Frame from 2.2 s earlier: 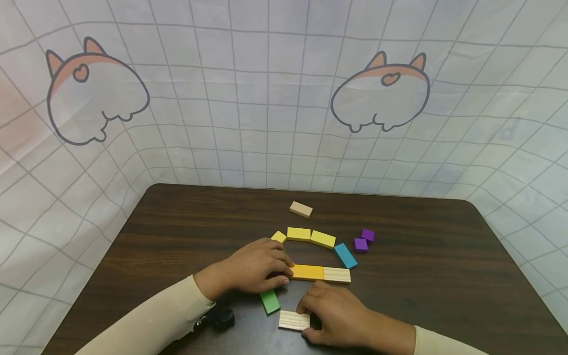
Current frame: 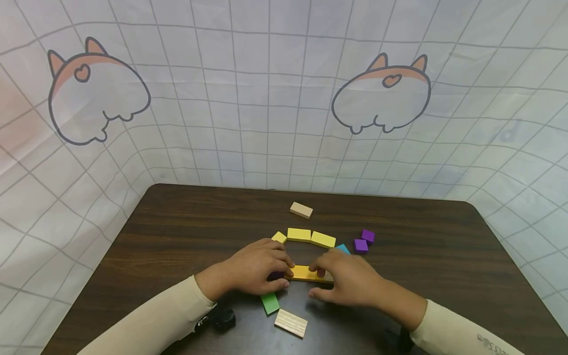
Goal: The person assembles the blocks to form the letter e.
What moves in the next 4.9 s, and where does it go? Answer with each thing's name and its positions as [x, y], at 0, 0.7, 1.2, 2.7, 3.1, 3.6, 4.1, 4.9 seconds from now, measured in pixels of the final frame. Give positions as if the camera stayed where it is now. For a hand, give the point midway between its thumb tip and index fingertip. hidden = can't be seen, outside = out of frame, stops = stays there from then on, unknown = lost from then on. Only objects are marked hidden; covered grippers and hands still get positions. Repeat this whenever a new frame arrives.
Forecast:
plain pale wooden block: [302, 210] [302, 210] [302, 210] [318, 218] [325, 239] [334, 263] [336, 288] [328, 323]
right hand: [308, 279] [312, 222] [310, 210] [322, 222] [330, 241] [339, 265] [342, 286] [333, 320]

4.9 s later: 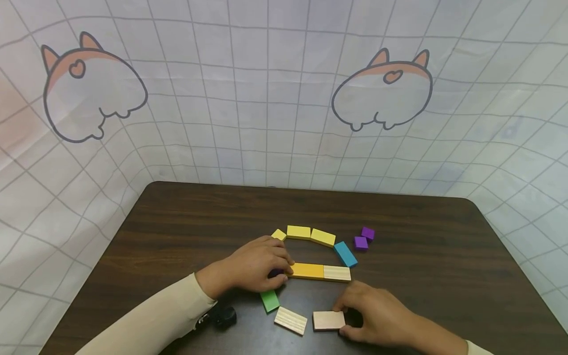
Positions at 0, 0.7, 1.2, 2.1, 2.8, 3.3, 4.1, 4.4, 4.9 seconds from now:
right hand: [334, 318] [328, 323] [328, 323] [347, 277] [361, 244] [356, 241] [356, 242] [358, 241] [362, 249]

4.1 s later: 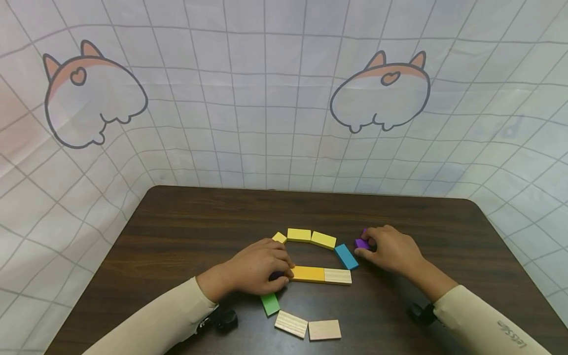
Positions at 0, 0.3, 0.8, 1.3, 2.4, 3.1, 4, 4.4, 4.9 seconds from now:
small purple block: [362, 245] [362, 245] [366, 253] [365, 273] [354, 307] [349, 323] stops
right hand: [356, 244] [358, 243] [363, 250] [361, 271] [349, 303] [344, 319] [344, 303] [356, 267] [364, 239]

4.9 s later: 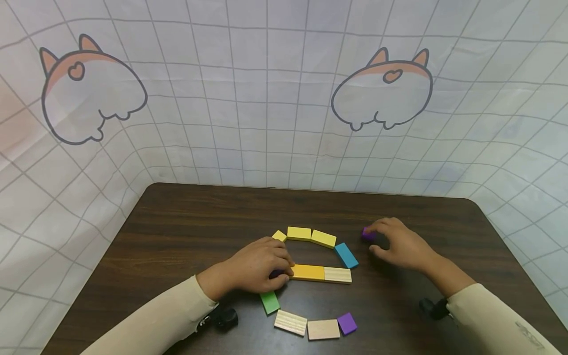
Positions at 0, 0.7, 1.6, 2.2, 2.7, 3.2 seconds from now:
small purple block: [367, 235] [369, 234] [373, 263] [367, 294] [363, 310] [361, 315]
right hand: [364, 238] [365, 231] [370, 261] [364, 290] [359, 305] [356, 309]

